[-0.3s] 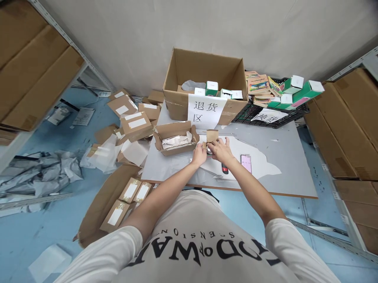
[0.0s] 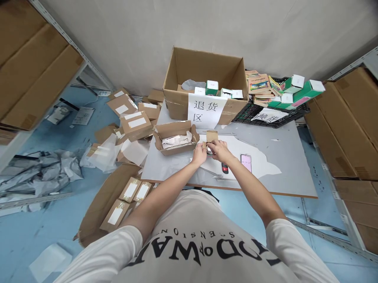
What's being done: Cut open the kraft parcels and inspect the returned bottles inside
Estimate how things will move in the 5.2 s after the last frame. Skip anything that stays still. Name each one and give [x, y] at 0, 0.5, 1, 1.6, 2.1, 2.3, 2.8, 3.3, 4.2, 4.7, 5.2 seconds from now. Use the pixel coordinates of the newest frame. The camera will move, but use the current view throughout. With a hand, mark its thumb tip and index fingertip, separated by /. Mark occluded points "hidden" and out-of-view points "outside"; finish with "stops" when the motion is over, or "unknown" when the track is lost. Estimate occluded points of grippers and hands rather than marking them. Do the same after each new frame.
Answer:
green and white product box: [210, 145] [210, 144] [210, 144] [210, 144] [213, 147] [213, 148] [211, 146] [210, 147] [210, 147] [208, 149] [221, 116]
left hand: [204, 149]/[205, 146] [203, 149]/[204, 146] [204, 148]/[204, 146] [205, 148]/[204, 146] [213, 156]/[211, 146] [211, 156]/[212, 147] [207, 153]/[211, 147] [207, 154]/[207, 145] [206, 155]/[207, 146] [192, 164]/[192, 157] [179, 154]/[179, 147]
right hand: [214, 154]/[207, 146] [215, 154]/[208, 145] [213, 154]/[211, 146] [215, 151]/[210, 146] [216, 158]/[217, 145] [215, 158]/[215, 146] [213, 137]/[217, 123] [214, 152]/[210, 146] [209, 156]/[210, 150] [210, 155]/[211, 151] [226, 122]/[233, 117]

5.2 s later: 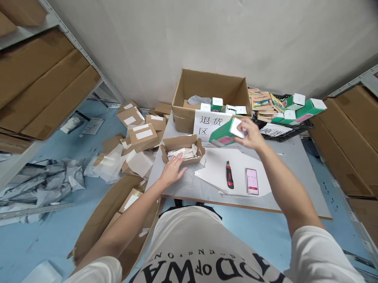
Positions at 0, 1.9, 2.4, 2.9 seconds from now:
green and white product box: [227, 132] [198, 102] hidden hidden
left hand: [186, 168]/[186, 160] [180, 161]/[181, 152] [152, 165]/[164, 162] [154, 164]/[166, 162]
right hand: [232, 138]/[239, 134] [195, 103]/[194, 101] [204, 153]/[198, 153] [203, 155]/[195, 160]

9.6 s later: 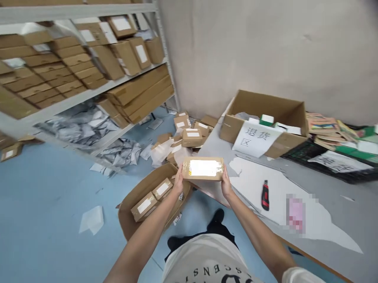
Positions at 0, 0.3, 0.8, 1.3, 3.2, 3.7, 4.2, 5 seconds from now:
taped kraft parcel with white label: [203, 168] [243, 171] [247, 174] [245, 175] [240, 177] [240, 178] [240, 178] [243, 176]
right hand: [224, 172]/[224, 163] [263, 182]/[262, 175] [267, 187]/[265, 182] unknown

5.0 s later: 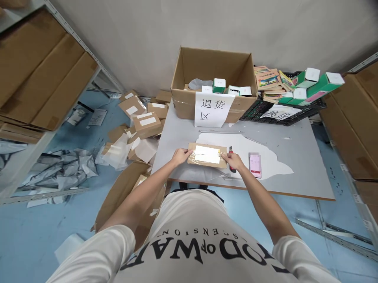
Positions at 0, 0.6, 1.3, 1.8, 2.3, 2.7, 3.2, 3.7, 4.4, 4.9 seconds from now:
left hand: [193, 152]/[189, 158] [194, 150]/[191, 156] [193, 165]/[192, 154] [192, 155]/[192, 149] [194, 155]/[192, 153] [194, 155]/[191, 154] [186, 166]/[187, 156] [192, 170]/[191, 159] [191, 160]/[192, 160] [194, 153]/[189, 158]
right hand: [221, 156]/[224, 162] [222, 154]/[223, 159] [219, 168]/[221, 158] [222, 160]/[221, 158] [220, 155]/[221, 162] [220, 155]/[221, 161] [223, 170]/[226, 160] [217, 172]/[220, 163] [222, 163]/[221, 160] [222, 155]/[222, 160]

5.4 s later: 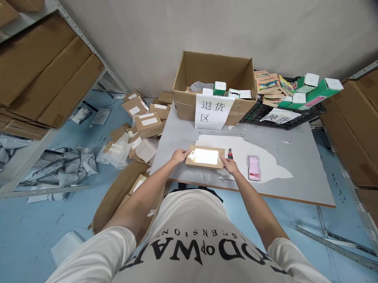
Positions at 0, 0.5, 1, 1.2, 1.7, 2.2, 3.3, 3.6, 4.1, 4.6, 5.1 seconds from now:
red and black utility knife: [230, 155] [230, 155] [233, 156] [233, 154] [232, 154] [232, 148] [172, 142] [184, 145] [190, 149] [210, 155] [251, 163]
left hand: [192, 152]/[188, 158] [196, 161]/[191, 149] [205, 169]/[203, 152] [205, 168]/[203, 153] [205, 167]/[203, 152] [203, 167]/[204, 154] [197, 168]/[203, 163] stops
right hand: [221, 157]/[220, 164] [233, 162]/[237, 157] [227, 165]/[232, 156] [228, 165]/[233, 156] [233, 171]/[235, 162] [232, 166]/[234, 158] [205, 156]/[195, 152] [204, 155]/[195, 152] [213, 155]/[203, 153] [236, 157]/[222, 156] [261, 170]/[246, 163]

